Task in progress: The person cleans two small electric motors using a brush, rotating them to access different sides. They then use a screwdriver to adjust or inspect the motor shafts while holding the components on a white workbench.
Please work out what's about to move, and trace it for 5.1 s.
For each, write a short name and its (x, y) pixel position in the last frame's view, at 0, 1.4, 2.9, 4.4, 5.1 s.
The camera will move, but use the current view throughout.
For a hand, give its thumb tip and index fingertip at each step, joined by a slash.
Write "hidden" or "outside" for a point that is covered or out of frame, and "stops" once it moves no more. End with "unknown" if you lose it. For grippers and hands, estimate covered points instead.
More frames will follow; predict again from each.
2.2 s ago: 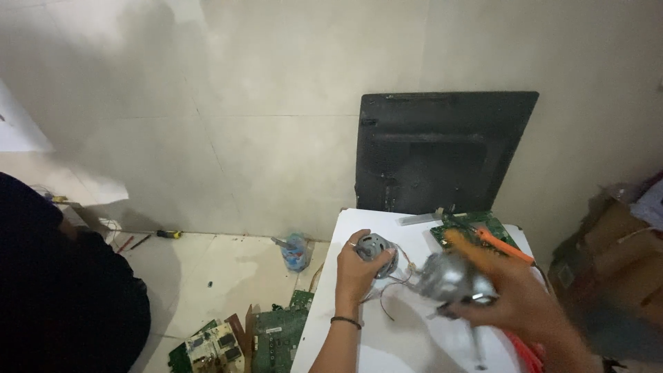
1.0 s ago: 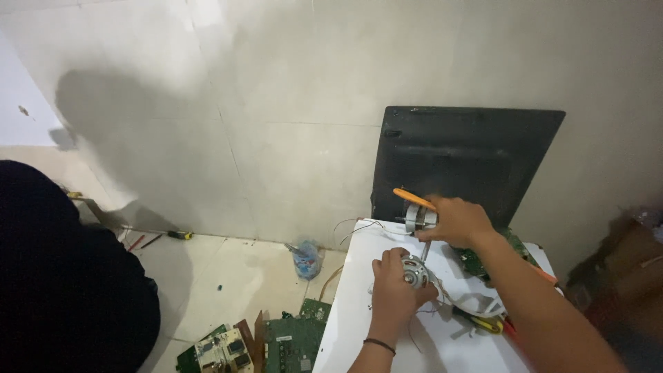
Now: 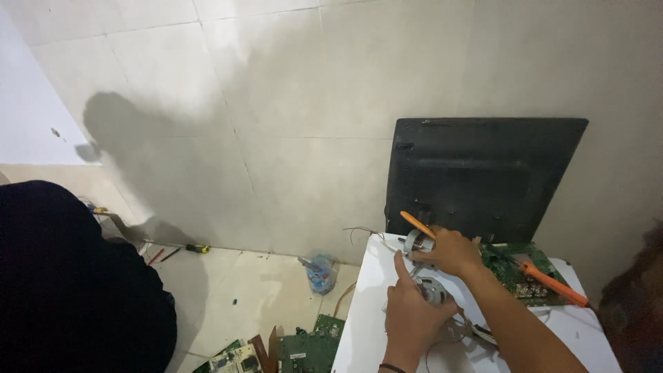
orange-handled brush: (426, 230) (498, 297) (502, 305) (508, 298) (489, 302)
left hand: (456, 308)/(398, 254) (441, 326)/(432, 279) (443, 336)/(421, 278) (438, 334)/(424, 280) (443, 341)/(429, 285)
right hand: (410, 259)/(432, 238) (478, 300)/(472, 299) (490, 300)/(477, 304) (484, 297)/(478, 284) (481, 296)/(472, 282)

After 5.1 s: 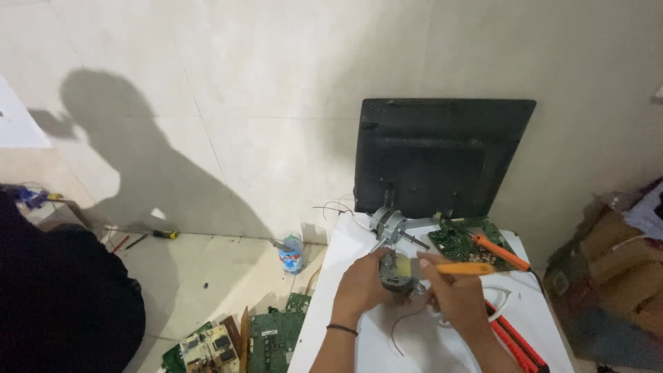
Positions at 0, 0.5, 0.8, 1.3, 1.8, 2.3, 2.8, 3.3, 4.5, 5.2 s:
orange-handled brush: (443, 268) (472, 261) (449, 268) (448, 267) (453, 264) (463, 263) (462, 264) (464, 261) (470, 261) (462, 266)
left hand: (403, 307)/(391, 257) (403, 270)/(391, 244) (393, 255)/(392, 246) (389, 254)/(392, 242) (393, 254)/(392, 243) (391, 252)/(392, 237) (394, 256)/(393, 244) (392, 255)/(394, 241) (391, 253)/(392, 240) (400, 263)/(392, 238)
right hand: (436, 263)/(429, 251) (457, 256)/(451, 245) (434, 264)/(428, 259) (432, 266)/(428, 257) (434, 265)/(430, 258) (443, 262)/(439, 253) (442, 266)/(438, 262) (443, 262)/(435, 251) (452, 258)/(444, 255) (446, 263)/(441, 274)

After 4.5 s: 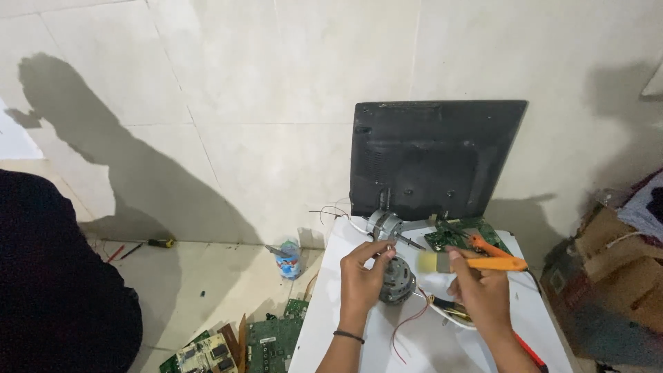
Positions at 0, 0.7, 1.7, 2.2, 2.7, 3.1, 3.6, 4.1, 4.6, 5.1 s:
orange-handled brush: (470, 263) (462, 268) (467, 262) (454, 268) (463, 260) (454, 270) (460, 271) (467, 263) (467, 252) (469, 254)
right hand: (452, 260)/(445, 258) (446, 265)/(442, 276) (444, 263)/(440, 254) (444, 265)/(436, 255) (445, 260)/(444, 248) (442, 268)/(435, 265) (447, 267)/(441, 271) (457, 259)/(449, 258) (461, 257)/(454, 256) (463, 250)/(460, 257)

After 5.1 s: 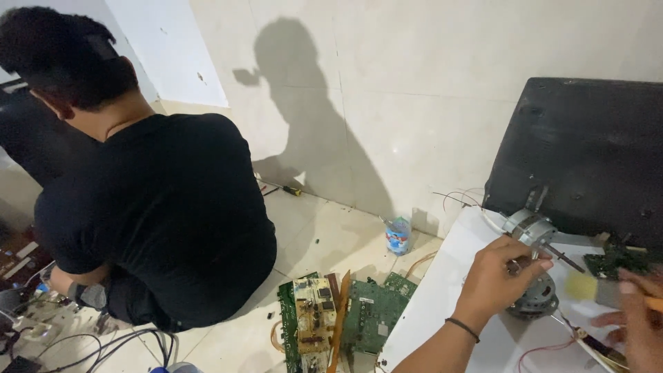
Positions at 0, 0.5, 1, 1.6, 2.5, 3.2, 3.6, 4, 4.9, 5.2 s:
orange-handled brush: (634, 297) (630, 302) (632, 302) (619, 303) (662, 317) (661, 320) outside outside (648, 284) (607, 301)
long screwdriver with black and yellow handle: (282, 188) (282, 188) (282, 188) (282, 188) (282, 188) (282, 188) (305, 163) (328, 140) (367, 161) (501, 282)
left hand: (546, 264)/(534, 260) (544, 263)/(541, 258) (547, 262)/(544, 253) (377, 200)/(376, 187) (316, 242)/(309, 218) (317, 242)/(299, 234) (322, 228)/(311, 227) (334, 182)/(301, 164) (319, 135)/(347, 145) (428, 161)/(449, 193)
right hand: (626, 290)/(616, 296) (621, 297)/(614, 294) (622, 297)/(617, 292) (609, 289)/(602, 290) (630, 303)/(622, 304) (644, 309)/(637, 312) (652, 313)/(637, 314) (651, 319)/(641, 320) (633, 301)/(648, 283) (599, 310)/(606, 280)

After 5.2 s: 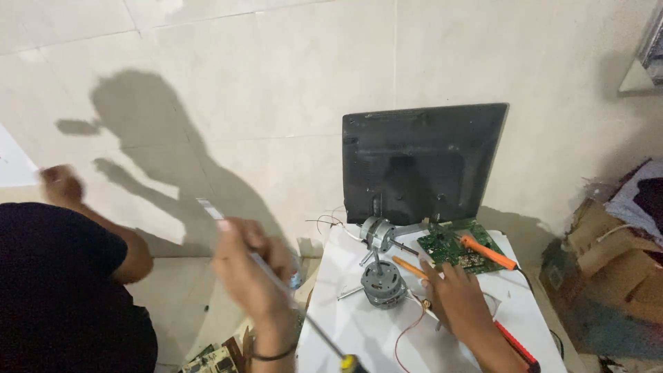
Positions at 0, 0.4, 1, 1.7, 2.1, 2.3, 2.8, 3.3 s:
round silver electric motor: (383, 285) (383, 285) (384, 284) (376, 280) (373, 282) (378, 295) (374, 286) (365, 277)
long screwdriver with black and yellow handle: (300, 311) (379, 267) (443, 239) (397, 232) (387, 236) (406, 230) (413, 227) (427, 238)
left hand: (224, 225)/(253, 246) (323, 217)/(347, 223) (403, 296)/(379, 256) (354, 258)/(350, 245) (355, 259)/(361, 253) (361, 266)/(372, 263) (355, 255)/(344, 251) (344, 253)/(334, 242)
right hand: (425, 283)/(424, 258) (409, 304)/(396, 293) (438, 270)/(435, 242) (407, 304)/(417, 265) (422, 284)/(429, 263) (426, 276)/(438, 261) (421, 276)/(437, 252) (449, 310)/(440, 273)

